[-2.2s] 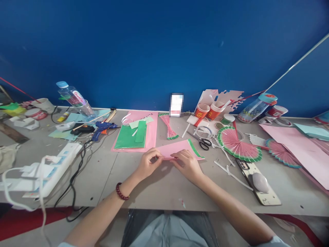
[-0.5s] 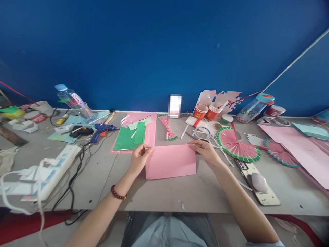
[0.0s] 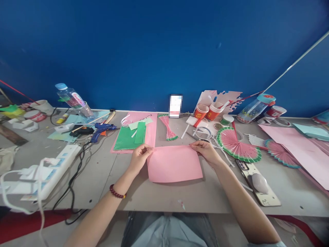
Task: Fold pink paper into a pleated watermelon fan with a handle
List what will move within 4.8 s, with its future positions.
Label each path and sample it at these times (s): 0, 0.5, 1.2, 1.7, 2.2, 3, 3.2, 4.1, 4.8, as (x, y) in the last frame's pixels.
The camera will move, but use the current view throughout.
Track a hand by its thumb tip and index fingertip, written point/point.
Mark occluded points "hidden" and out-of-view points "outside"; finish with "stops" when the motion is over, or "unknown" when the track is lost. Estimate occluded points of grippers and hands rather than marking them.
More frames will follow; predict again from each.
pink paper sheet with green edges: (174, 164) (175, 163) (174, 150) (164, 145) (170, 144) (176, 147) (177, 150) (176, 153) (176, 153)
left hand: (154, 149)/(152, 152) (152, 148)/(152, 147) (147, 147)/(142, 135) (166, 155)/(168, 151) (163, 149)/(167, 151) (168, 159)/(174, 158) (162, 163)/(170, 160) (164, 164)/(165, 165) (164, 163)/(163, 164)
right hand: (191, 146)/(191, 147) (193, 146)/(191, 146) (198, 141)/(196, 140) (177, 166)/(171, 165) (188, 155)/(186, 147) (201, 151)/(195, 149) (202, 157)/(197, 156) (198, 159)/(197, 161) (197, 160)/(198, 162)

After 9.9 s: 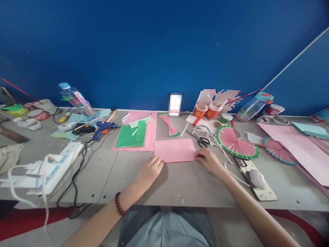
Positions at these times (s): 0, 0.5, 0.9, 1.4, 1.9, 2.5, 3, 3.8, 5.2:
left hand: (157, 167)/(163, 166) (163, 176)/(165, 163) (168, 177)/(167, 162) (167, 177)/(166, 163) (167, 176)/(169, 162) (170, 177)/(170, 162) (174, 178)/(173, 162) (176, 179)/(175, 162) (177, 178)/(177, 161)
right hand: (196, 157)/(196, 159) (198, 164)/(194, 162) (196, 170)/(192, 161) (194, 172)/(189, 162) (192, 172)/(189, 162) (190, 173)/(187, 163) (188, 172)/(185, 162) (186, 174)/(182, 162) (184, 176)/(179, 164)

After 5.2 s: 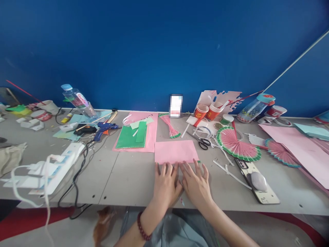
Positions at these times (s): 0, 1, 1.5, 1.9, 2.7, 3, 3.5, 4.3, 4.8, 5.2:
pink paper sheet with green edges: (176, 152) (176, 151) (176, 152) (176, 152) (176, 152) (175, 152) (175, 142) (179, 148) (180, 147) (178, 141)
left hand: (177, 179)/(178, 163) (176, 179)/(179, 164) (176, 178)/(178, 163) (162, 165)/(168, 161) (157, 165)/(162, 166) (159, 158)/(163, 159) (159, 133)/(164, 132) (165, 138)/(168, 131) (158, 147)/(160, 148) (157, 145)/(161, 144)
right hand: (184, 177)/(179, 165) (186, 177)/(183, 165) (186, 176)/(185, 164) (194, 167)/(188, 160) (199, 158)/(199, 159) (199, 155)/(197, 156) (180, 133)/(173, 125) (185, 121)/(186, 121) (200, 132)/(198, 131) (202, 143)/(197, 142)

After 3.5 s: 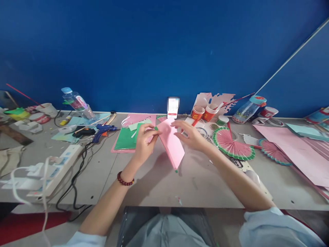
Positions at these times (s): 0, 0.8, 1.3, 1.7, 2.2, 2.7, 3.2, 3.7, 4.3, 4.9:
pink paper sheet with green edges: (172, 143) (175, 147) (177, 148) (175, 142) (173, 153) stops
left hand: (156, 134)/(161, 133) (162, 138)/(165, 132) (156, 147)/(158, 149) (155, 145)/(159, 144) (161, 165)/(165, 165) (168, 161)/(169, 162) (168, 159)/(167, 160) (167, 160)/(166, 161) stops
right hand: (177, 133)/(170, 126) (180, 122)/(182, 122) (196, 133)/(195, 131) (198, 143)/(193, 142) (195, 162)/(192, 162) (194, 157)/(193, 160) (194, 156)/(195, 158) stops

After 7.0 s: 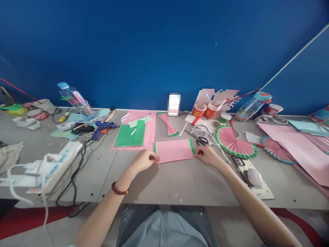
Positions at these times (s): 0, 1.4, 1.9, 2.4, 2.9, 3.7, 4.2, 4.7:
left hand: (158, 162)/(158, 162) (155, 160)/(158, 162) (168, 166)/(173, 158) (175, 170)/(177, 159) (174, 170)/(177, 159) (180, 173)/(180, 159) (179, 173)/(180, 159) (171, 169)/(177, 160)
right hand: (195, 156)/(197, 157) (196, 158)/(192, 158) (198, 163)/(192, 161) (197, 168)/(189, 161) (195, 169)/(188, 160) (193, 171)/(187, 161) (188, 170)/(184, 162) (186, 168)/(183, 161)

